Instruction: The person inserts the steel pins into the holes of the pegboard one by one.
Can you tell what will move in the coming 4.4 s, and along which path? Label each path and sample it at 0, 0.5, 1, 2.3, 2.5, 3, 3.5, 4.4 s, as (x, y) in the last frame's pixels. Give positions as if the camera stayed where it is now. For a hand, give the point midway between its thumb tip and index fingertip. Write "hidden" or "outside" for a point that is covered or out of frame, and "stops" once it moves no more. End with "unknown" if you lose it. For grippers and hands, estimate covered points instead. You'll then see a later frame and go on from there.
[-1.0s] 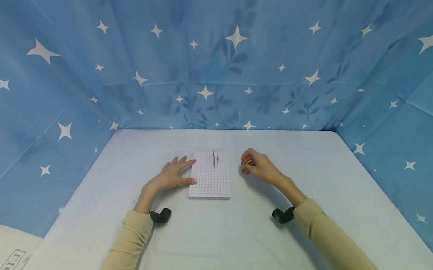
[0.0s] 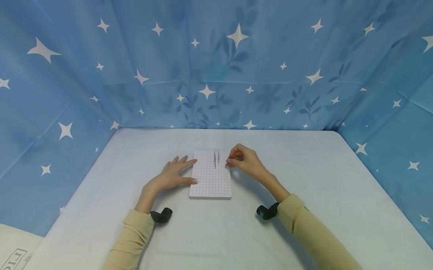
thin steel pin: (227, 164) (221, 161) stops
right hand: (232, 160) (227, 159) (226, 160) (232, 165) (238, 167) (252, 170) (265, 173) (269, 176)

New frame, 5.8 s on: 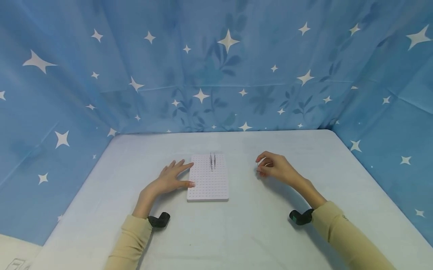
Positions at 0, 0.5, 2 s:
thin steel pin: (258, 168) (245, 165) hidden
right hand: (261, 167) (247, 162) unknown

